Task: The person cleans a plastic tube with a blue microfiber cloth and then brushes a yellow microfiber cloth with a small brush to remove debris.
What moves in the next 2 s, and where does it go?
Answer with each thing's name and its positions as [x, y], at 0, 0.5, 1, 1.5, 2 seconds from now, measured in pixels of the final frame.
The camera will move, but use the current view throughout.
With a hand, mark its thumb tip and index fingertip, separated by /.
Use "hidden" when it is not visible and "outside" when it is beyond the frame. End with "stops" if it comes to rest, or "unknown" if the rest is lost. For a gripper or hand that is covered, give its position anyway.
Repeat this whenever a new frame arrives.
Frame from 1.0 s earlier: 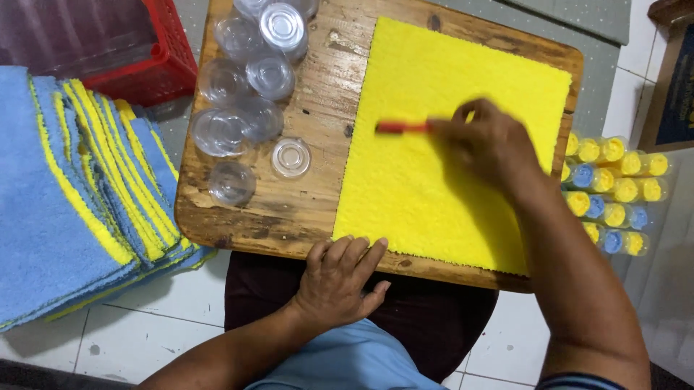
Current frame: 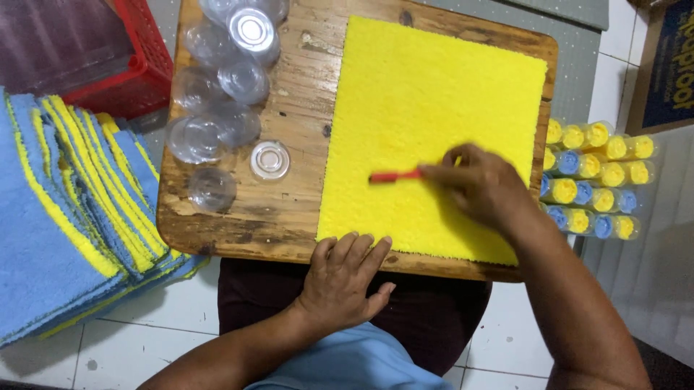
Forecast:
small red brush: [410, 174] [443, 7] [400, 208] [464, 231] [410, 214]
left hand: [391, 287]/[387, 240] [391, 288]/[386, 242] [363, 223]/[354, 183] [366, 228]/[346, 182] [372, 209]/[361, 168]
right hand: [432, 183]/[418, 167] [459, 29]/[462, 3] [416, 244]/[409, 213] [470, 269]/[464, 239] [425, 258]/[416, 223]

